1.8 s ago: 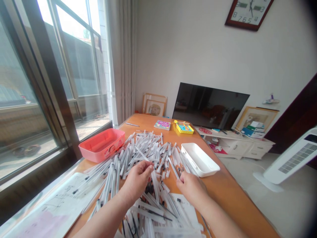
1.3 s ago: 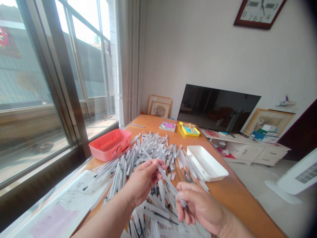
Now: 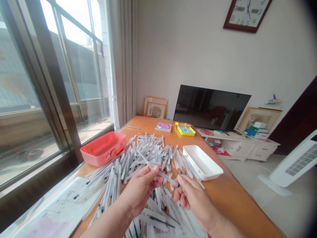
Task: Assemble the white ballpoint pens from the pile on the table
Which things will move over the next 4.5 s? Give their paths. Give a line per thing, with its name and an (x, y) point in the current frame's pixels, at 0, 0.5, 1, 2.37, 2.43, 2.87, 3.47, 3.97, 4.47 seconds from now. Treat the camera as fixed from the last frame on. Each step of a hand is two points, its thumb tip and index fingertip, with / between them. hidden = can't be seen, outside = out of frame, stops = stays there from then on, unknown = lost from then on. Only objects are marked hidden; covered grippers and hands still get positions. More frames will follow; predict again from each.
translucent white pen: (156, 169) (153, 169) (154, 170) (152, 169) (153, 170) (142, 157) stops
left hand: (160, 168)/(162, 172) (156, 166)/(157, 170) (155, 165)/(155, 171) (153, 163)/(152, 172) (154, 163)/(152, 172) (145, 158)/(145, 165) (172, 202)/(175, 201) (166, 180)/(165, 181) (159, 168)/(163, 175)
right hand: (180, 176)/(175, 190) (175, 183)/(175, 193) (173, 185)/(174, 191) (172, 189)/(174, 195) (173, 189)/(174, 197) (186, 187)/(187, 194) (191, 177)/(193, 181) (179, 184)/(182, 191) (172, 191)/(173, 203)

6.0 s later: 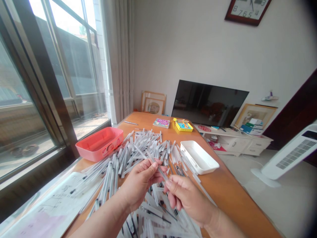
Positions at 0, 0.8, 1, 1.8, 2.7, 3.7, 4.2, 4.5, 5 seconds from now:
left hand: (159, 163)/(161, 164) (159, 162)/(159, 170) (159, 162)/(161, 163) (157, 161)/(157, 168) (160, 170)/(163, 167) (156, 163)/(159, 165) stops
right hand: (168, 180)/(166, 193) (167, 183)/(169, 195) (169, 179)/(166, 193) (168, 181)/(168, 194) (179, 169)/(174, 176) (173, 170)/(172, 180) stops

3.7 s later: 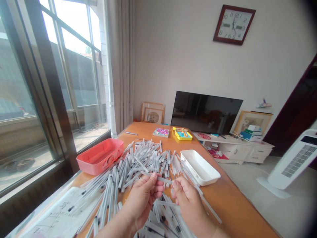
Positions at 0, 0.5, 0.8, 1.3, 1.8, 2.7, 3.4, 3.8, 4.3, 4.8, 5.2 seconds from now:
translucent white pen: (159, 178) (159, 179) (159, 179) (158, 179) (158, 179) (156, 180) (146, 164) hidden hidden hidden hidden
translucent white pen: hidden hidden hidden hidden hidden hidden hidden hidden (166, 198) (162, 183) (158, 182)
left hand: (157, 175)/(161, 177) (156, 174)/(159, 177) (156, 175)/(159, 178) (155, 174)/(159, 178) (153, 174)/(158, 178) (154, 172)/(155, 182) (146, 168)/(140, 181) (160, 195)/(160, 190) (159, 198)/(160, 203) (157, 175)/(161, 175) (155, 173)/(159, 178)
right hand: (175, 182)/(174, 192) (173, 183)/(172, 191) (172, 184)/(172, 192) (173, 182)/(172, 192) (172, 184)/(170, 191) (171, 190)/(169, 189) (189, 186)/(188, 191) (188, 181)/(191, 185) (188, 184)/(190, 191) (177, 193)/(177, 199) (169, 191)/(167, 205)

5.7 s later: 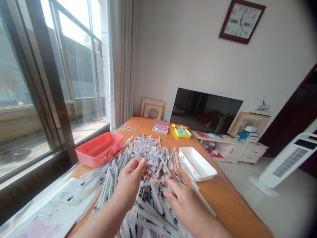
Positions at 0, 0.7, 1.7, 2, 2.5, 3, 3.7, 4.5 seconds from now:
left hand: (146, 159)/(146, 166) (159, 184)/(164, 178) (159, 186)/(163, 180) (158, 186)/(161, 182) (159, 186)/(161, 184) (160, 189)/(161, 189) (157, 185)/(159, 186) (156, 181)/(159, 185)
right hand: (169, 191)/(164, 189) (176, 178)/(176, 193) (174, 182)/(177, 193) (173, 183)/(175, 191) (173, 184)/(175, 191) (174, 190)/(176, 193) (179, 186)/(174, 185) (185, 195)/(184, 199)

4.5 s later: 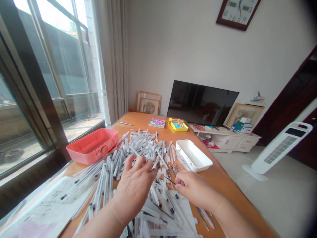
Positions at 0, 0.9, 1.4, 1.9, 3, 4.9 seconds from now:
left hand: (151, 175)/(153, 179) (157, 189)/(160, 192) (158, 191)/(162, 195) (152, 180)/(156, 181) (120, 171)/(130, 157) (144, 177)/(151, 177)
right hand: (180, 186)/(180, 190) (187, 172)/(188, 173) (182, 170)/(185, 173) (173, 171)/(172, 174) (175, 173)/(174, 176) (171, 176)/(169, 176)

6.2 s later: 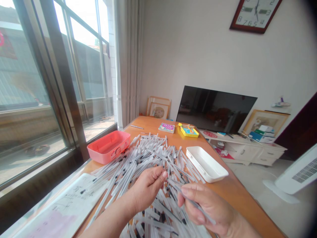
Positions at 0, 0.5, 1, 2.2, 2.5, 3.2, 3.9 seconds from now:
translucent white pen: (187, 197) (178, 190) (175, 185) (180, 186) (182, 185) (179, 181) (183, 179)
left hand: (168, 174)/(164, 187) (166, 172)/(160, 187) (169, 175)/(165, 188) (160, 167)/(153, 182) (165, 172)/(165, 174) (173, 187)/(172, 187) (176, 183)/(174, 191)
right hand: (183, 188)/(180, 205) (180, 194)/(183, 200) (181, 191)/(185, 201) (183, 192)/(184, 194) (184, 190)/(183, 191) (194, 172)/(191, 175) (197, 171)/(193, 182)

